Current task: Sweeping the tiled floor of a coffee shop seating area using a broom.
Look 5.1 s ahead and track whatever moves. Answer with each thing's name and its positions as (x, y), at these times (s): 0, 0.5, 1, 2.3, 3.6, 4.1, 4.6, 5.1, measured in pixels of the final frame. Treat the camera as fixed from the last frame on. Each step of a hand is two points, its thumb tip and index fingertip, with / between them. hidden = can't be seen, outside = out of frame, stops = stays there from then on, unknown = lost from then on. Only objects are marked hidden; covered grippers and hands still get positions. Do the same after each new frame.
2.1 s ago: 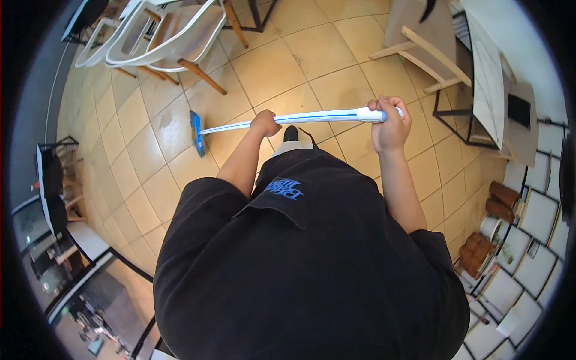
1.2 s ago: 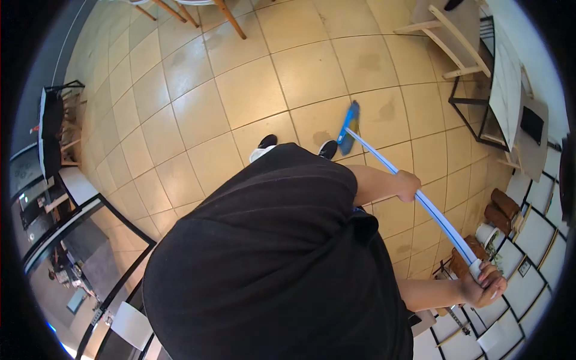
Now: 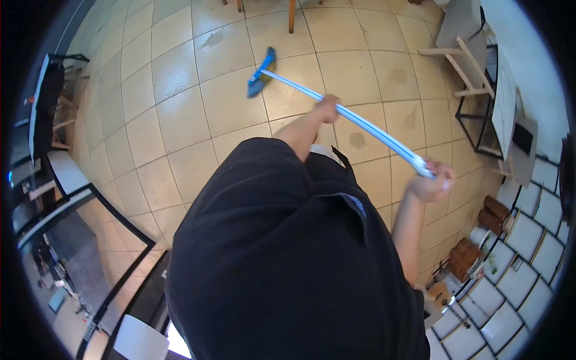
blue broom: (342, 111) (367, 209) (344, 255) (182, 296) (142, 239) (143, 290) (157, 227) (156, 134)
left hand: (340, 113)/(339, 111) (362, 207)/(358, 197) (340, 249)/(342, 246) (205, 286)/(209, 284) (157, 229)/(163, 222) (157, 283)/(162, 282) (168, 224)/(172, 223) (172, 132)/(177, 129)
right hand: (444, 168)/(445, 171) (425, 320)/(419, 316) outside outside (131, 325)/(128, 319) (104, 334)/(107, 334) (146, 320)/(143, 314) (144, 231)/(143, 228)

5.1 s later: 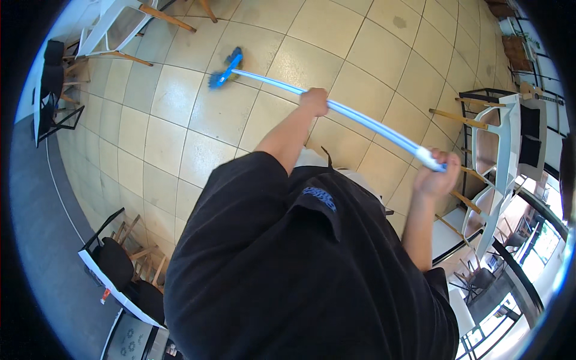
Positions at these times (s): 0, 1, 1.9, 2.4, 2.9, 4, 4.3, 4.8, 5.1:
blue broom: (332, 104) (328, 18) hidden outside outside outside (310, 0) (266, 65) (366, 35)
left hand: (320, 109)/(319, 104) (321, 39)/(317, 37) outside outside outside outside (326, 18)/(323, 19) (279, 73)/(274, 72) (373, 50)/(366, 47)
right hand: (453, 157)/(448, 158) outside unknown

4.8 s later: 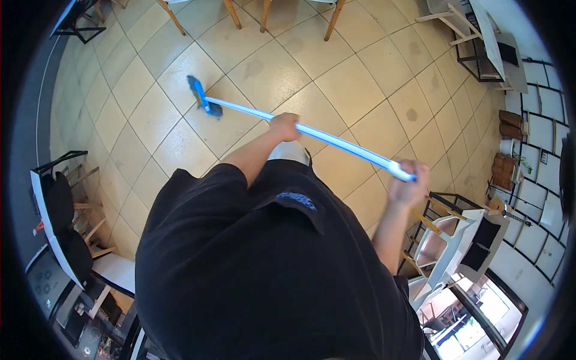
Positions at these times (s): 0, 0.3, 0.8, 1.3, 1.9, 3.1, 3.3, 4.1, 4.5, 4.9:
blue broom: (302, 129) (392, 162) (371, 165) (272, 130) (208, 34) (236, 104) (295, 158) (233, 212) (189, 188) (156, 180)
left hand: (304, 133)/(300, 128) (388, 166)/(385, 160) (360, 168)/(362, 166) (277, 131)/(277, 128) (240, 49)/(237, 49) (248, 113)/(247, 106) (304, 155)/(304, 152) (267, 216)/(272, 210) (213, 190)/(217, 188) (182, 172)/(181, 169)
right hand: (424, 166)/(421, 171) (496, 276)/(485, 279) (478, 230)/(476, 231) (387, 154)/(387, 160) outside/(323, 4) (393, 160)/(394, 160) (397, 354)/(408, 348) outside (199, 321)/(206, 321) (179, 268)/(177, 268)

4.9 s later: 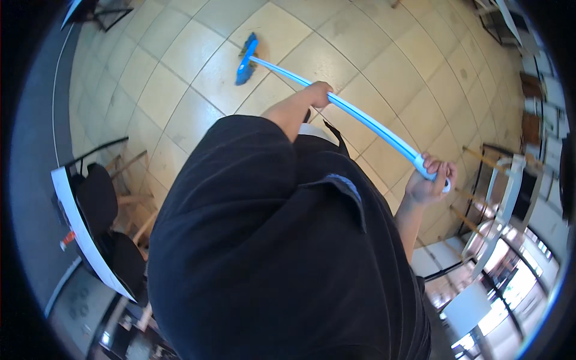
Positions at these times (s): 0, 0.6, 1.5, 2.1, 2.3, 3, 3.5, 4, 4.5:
blue broom: (333, 98) (426, 260) (295, 181) (331, 290) (330, 327) (308, 261) (255, 197) (219, 243) (195, 270)
left hand: (332, 103)/(327, 101) (417, 252)/(419, 249) (294, 170)/(299, 166) (335, 272)/(336, 269) (335, 314)/(335, 310) (311, 248)/(313, 245) (271, 180)/(272, 176) (232, 227)/(232, 222) (210, 254)/(208, 253)
right hand: (444, 167)/(450, 164) outside (370, 275)/(370, 279) outside outside (353, 336)/(347, 337) (305, 293)/(306, 295) (292, 358)/(290, 359) (200, 282)/(201, 281)

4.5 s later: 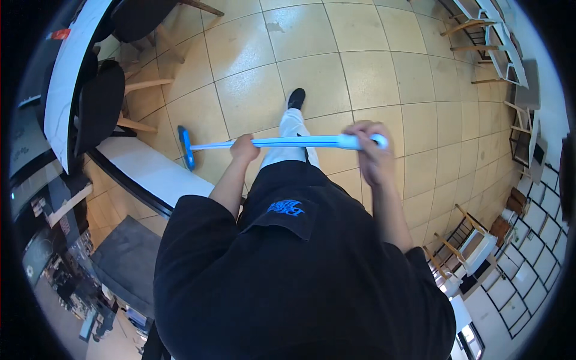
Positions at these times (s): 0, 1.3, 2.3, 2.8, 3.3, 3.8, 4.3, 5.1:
blue broom: (261, 142) outside outside outside outside (459, 3) outside outside
left hand: (261, 146)/(256, 145) (392, 6)/(392, 4) outside outside outside (443, 25)/(446, 30) (422, 4)/(424, 7) outside
right hand: (363, 137)/(369, 137) outside unknown

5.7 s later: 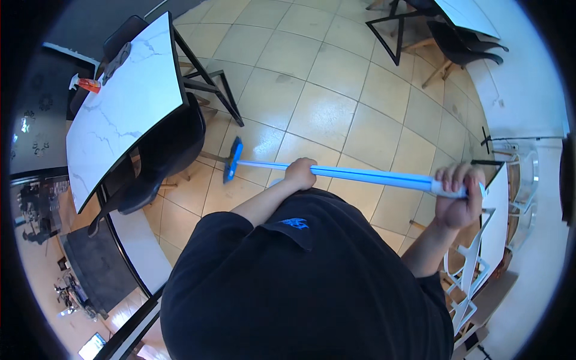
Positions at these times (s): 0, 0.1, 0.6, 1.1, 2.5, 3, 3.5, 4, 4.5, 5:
blue broom: (319, 170) (309, 145) (307, 56) outside (400, 151) (413, 231) (397, 299) (381, 332) (377, 329) (376, 346)
left hand: (312, 174)/(315, 173) (306, 159)/(308, 158) (309, 93)/(311, 92) (311, 24)/(312, 21) (363, 172)/(366, 172) (375, 232)/(379, 233) (367, 285)/(368, 285) (363, 315)/(366, 317) (360, 313)/(362, 312) (360, 334)/(361, 332)
right hand: (477, 184)/(468, 187) (456, 118)/(448, 127) outside outside (455, 132)/(437, 149) (458, 273)/(443, 285) outside outside outside outside

